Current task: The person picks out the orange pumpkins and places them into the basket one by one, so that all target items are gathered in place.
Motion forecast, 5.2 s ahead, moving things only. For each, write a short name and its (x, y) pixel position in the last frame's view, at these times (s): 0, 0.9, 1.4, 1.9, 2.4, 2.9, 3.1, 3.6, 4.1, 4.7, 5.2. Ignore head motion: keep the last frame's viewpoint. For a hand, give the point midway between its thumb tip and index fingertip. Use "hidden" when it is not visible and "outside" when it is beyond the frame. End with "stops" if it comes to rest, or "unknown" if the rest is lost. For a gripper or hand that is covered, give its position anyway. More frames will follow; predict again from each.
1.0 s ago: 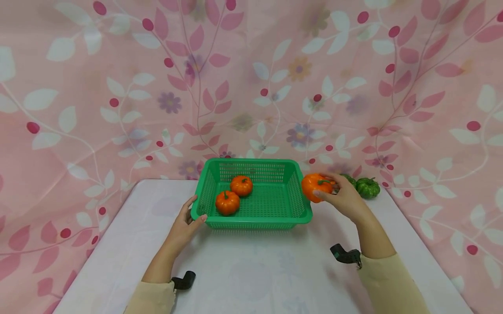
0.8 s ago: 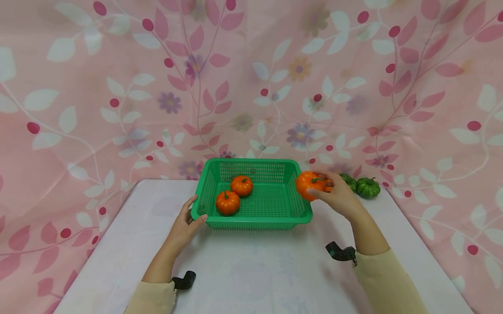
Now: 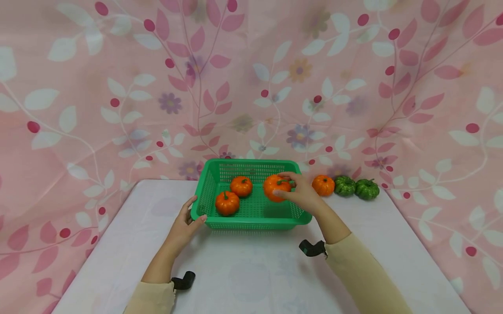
orange pumpkin: (277, 188) (263, 193) (262, 196) (261, 201) stops
right hand: (274, 184) (258, 190) (257, 192) (256, 197) (256, 198) (255, 199) (255, 199) (256, 196) (261, 189) (271, 186) (284, 186)

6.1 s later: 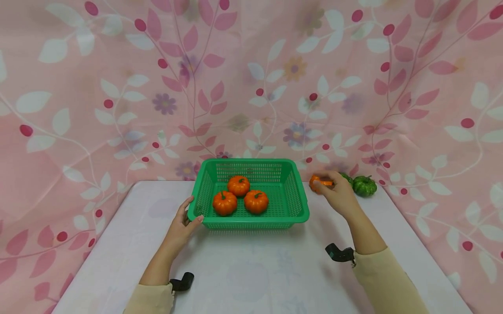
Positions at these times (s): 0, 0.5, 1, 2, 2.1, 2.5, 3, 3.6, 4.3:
right hand: (313, 178) (325, 177) (327, 179) (325, 180) (325, 180) (325, 181) (323, 181) (321, 181) (322, 187)

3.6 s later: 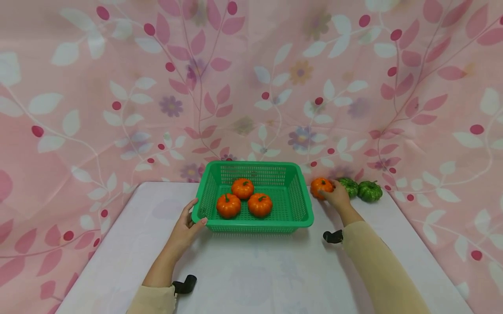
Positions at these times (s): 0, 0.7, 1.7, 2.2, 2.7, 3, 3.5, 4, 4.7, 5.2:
orange pumpkin: (321, 188) (324, 194) (329, 191) (329, 189) (323, 182) (314, 173) (295, 165) (282, 165) (276, 176) (275, 180)
right hand: (326, 185) (327, 191) (331, 190) (332, 186) (327, 179) (318, 169) (298, 161) (282, 161) (275, 172) (274, 175)

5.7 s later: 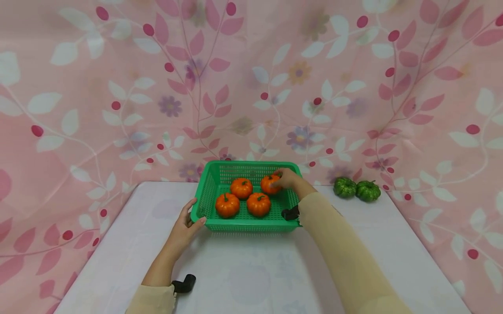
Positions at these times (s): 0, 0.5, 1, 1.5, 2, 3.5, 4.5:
right hand: (270, 180) (268, 183) (270, 185) (270, 185) (270, 186) (272, 180) (275, 189)

